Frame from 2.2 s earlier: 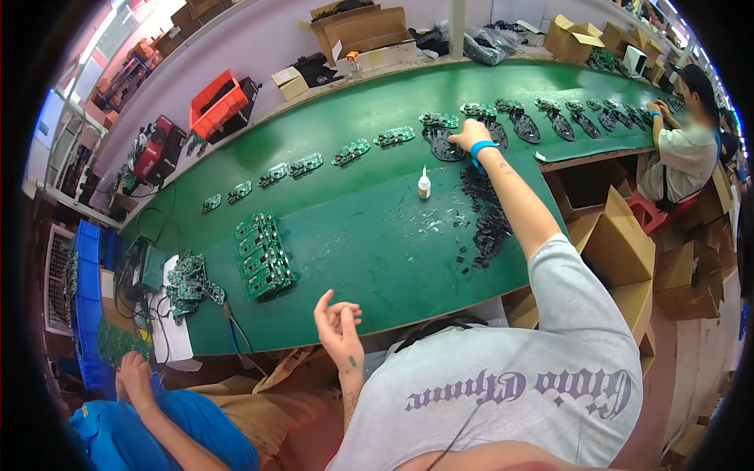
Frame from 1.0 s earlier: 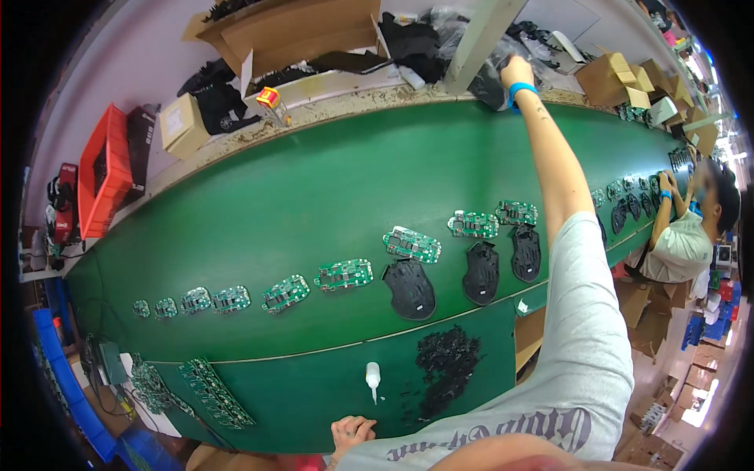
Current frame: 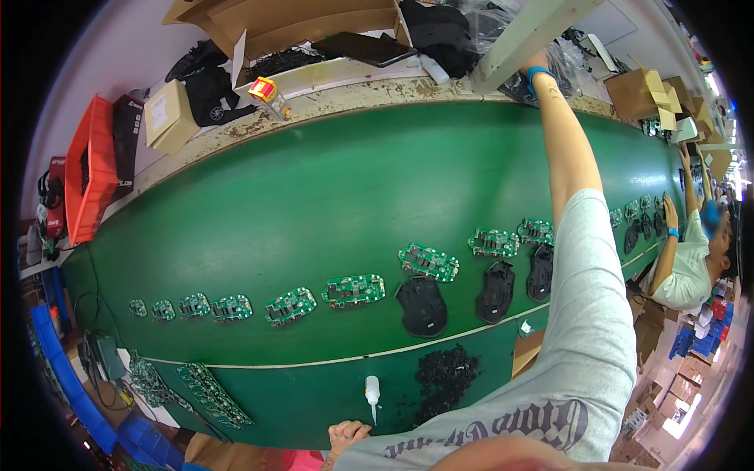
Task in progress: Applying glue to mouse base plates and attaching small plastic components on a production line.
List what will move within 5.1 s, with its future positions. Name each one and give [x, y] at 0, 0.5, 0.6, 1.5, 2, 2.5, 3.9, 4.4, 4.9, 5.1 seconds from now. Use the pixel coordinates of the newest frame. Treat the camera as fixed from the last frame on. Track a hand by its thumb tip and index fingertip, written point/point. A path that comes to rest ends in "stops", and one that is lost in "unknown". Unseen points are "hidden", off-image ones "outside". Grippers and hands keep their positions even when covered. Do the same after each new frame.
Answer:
handful of small black plastic parts: hidden hidden hidden [569, 112] [571, 308] [415, 398] hidden hidden hidden hidden
clear plastic bag of black parts: [530, 80] [546, 79] [528, 81] [550, 103] stops
left hand: [365, 431]/[370, 427] [367, 426]/[371, 422] [366, 427]/[370, 423] [362, 418]/[367, 415] [363, 419]/[368, 418] [368, 422]/[371, 423] [388, 418]/[387, 417] [385, 410]/[380, 412] [384, 418]/[380, 418] [380, 422]/[377, 417]
right hand: [510, 47]/[517, 40] [531, 41]/[538, 44] [527, 51]/[534, 49] [575, 88]/[570, 94] [585, 282]/[576, 276] [407, 394]/[410, 387] [460, 395]/[453, 383] [519, 105]/[526, 92] [509, 122]/[504, 97] [494, 151]/[485, 122]

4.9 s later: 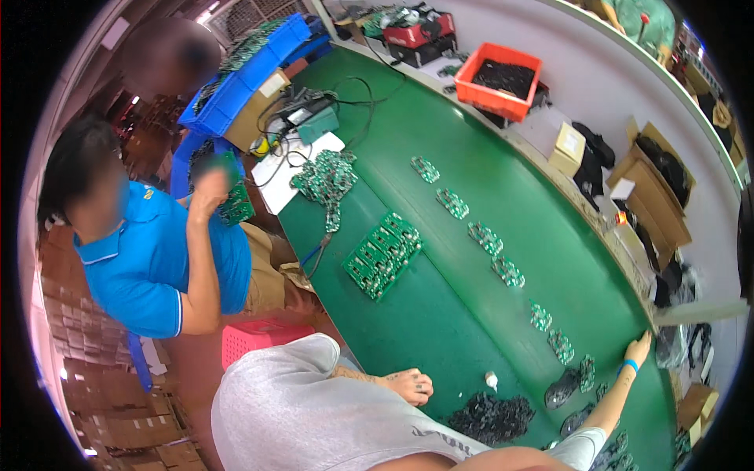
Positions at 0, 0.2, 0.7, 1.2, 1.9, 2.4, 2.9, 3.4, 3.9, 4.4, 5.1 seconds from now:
handful of small black plastic parts: hidden hidden hidden hidden hidden hidden hidden [674, 342] [559, 418] [492, 410] hidden
left hand: [417, 403]/[420, 400] [413, 401]/[418, 397] [408, 398]/[411, 399] [407, 397]/[409, 399] [405, 396]/[408, 397] [401, 395]/[402, 397] [374, 398]/[380, 398] [394, 400]/[396, 399] [402, 394]/[404, 394] stops
right hand: [637, 346]/[648, 331] [624, 347]/[634, 330] [631, 353]/[633, 350] [604, 396]/[611, 391] [540, 404]/[547, 396] [665, 336]/[666, 335] [668, 322]/[673, 324] [674, 336]/[675, 339] [556, 408]/[560, 406] [486, 407]/[499, 401] [488, 410]/[499, 401]

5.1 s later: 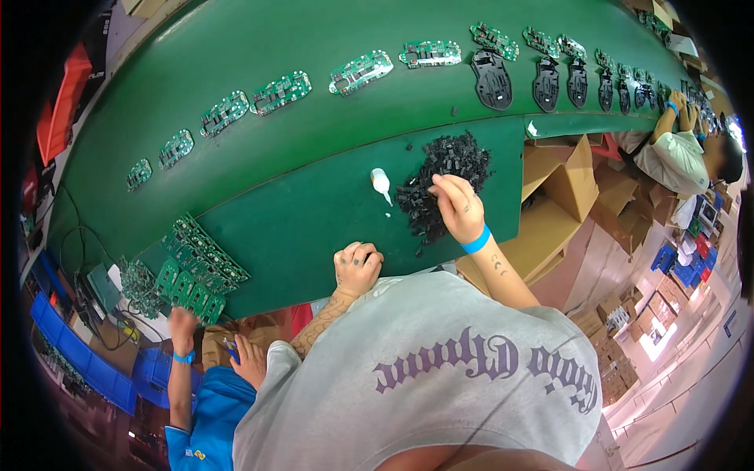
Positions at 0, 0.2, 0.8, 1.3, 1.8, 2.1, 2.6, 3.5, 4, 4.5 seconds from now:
right hand: [438, 195]/[434, 182] [444, 200]/[425, 184] [463, 109]/[470, 97] [538, 18]/[547, 14] outside outside [498, 45]/[494, 40] outside outside [523, 148]/[523, 139]

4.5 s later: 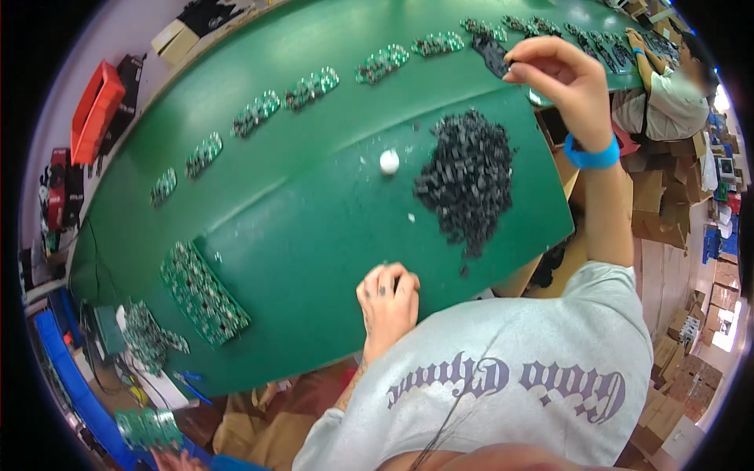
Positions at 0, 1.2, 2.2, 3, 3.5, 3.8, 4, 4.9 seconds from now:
black mouse base plate: hidden hidden hidden [544, 305] [402, 313] [363, 299] [372, 296] [377, 305]
black mouse base plate: hidden hidden hidden [551, 304] [411, 304] [421, 277] [426, 283] [426, 283]
left hand: [409, 291]/[414, 286] [84, 296]/[84, 287] [127, 303]/[122, 282] [481, 332]/[474, 288] [372, 316]/[366, 298] [352, 310]/[347, 298] [364, 317]/[357, 307] [436, 308]/[447, 294]
right hand: [514, 69]/[508, 60] [489, 377]/[487, 375] [531, 287]/[531, 275] [554, 296]/[561, 272] [428, 274]/[423, 262] [441, 264]/[446, 254] [450, 265]/[457, 257] [510, 189]/[511, 183]

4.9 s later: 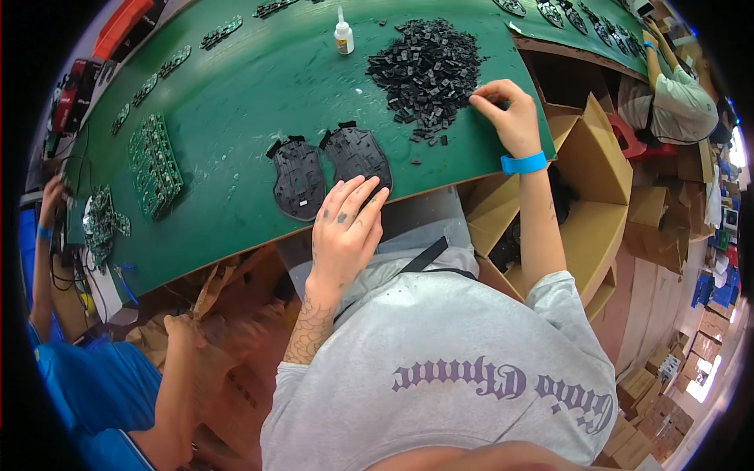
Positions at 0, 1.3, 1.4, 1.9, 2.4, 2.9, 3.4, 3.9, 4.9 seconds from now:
small white glue bottle: [344, 37] [344, 37] [344, 37] [344, 37] [344, 37] [344, 37] [344, 37] [344, 37] [451, 77]
left hand: [372, 212]/[385, 191] [380, 206]/[385, 192] [384, 204]/[387, 189] [381, 200]/[384, 177] [345, 212]/[351, 190] [328, 222]/[328, 202] [333, 223]/[329, 204] [333, 217]/[331, 198] [322, 214]/[320, 189]
right hand: [475, 100]/[478, 95] [391, 174]/[392, 167] [390, 172]/[394, 162] [479, 48]/[481, 39] [480, 47]/[477, 44] [339, 173]/[332, 163] [335, 189]/[325, 182] [334, 179]/[331, 171] [458, 65]/[437, 56]

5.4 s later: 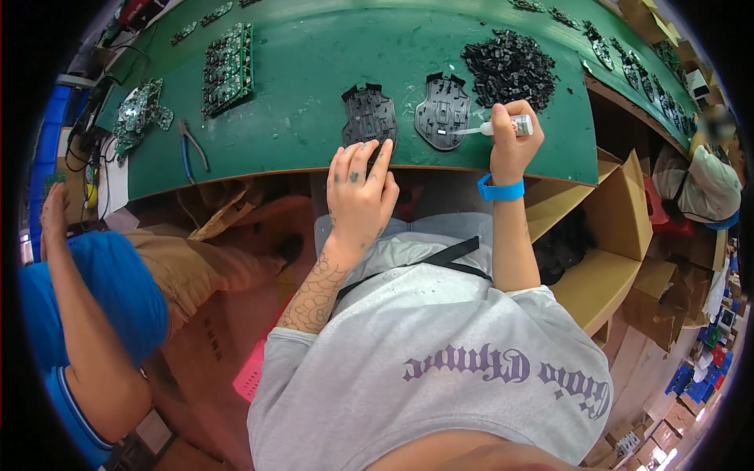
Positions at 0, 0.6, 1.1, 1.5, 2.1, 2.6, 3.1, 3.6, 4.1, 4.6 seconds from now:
small white glue bottle: [509, 126] [502, 125] [502, 123] [507, 121] [426, 114] [469, 80] [415, 47] stops
black mouse base plate: [370, 121] [374, 118] [376, 115] [376, 115] [377, 118] [377, 111] [374, 124] [359, 163] [387, 135] [444, 127]
right hand: [494, 103]/[497, 119] [483, 103]/[495, 122] [485, 102]/[496, 124] [495, 97]/[501, 119] [406, 101]/[427, 119] [462, 74]/[462, 78] [403, 65]/[400, 44] [485, 28]/[480, 25] [498, 49]/[500, 41] [468, 130]/[466, 118]

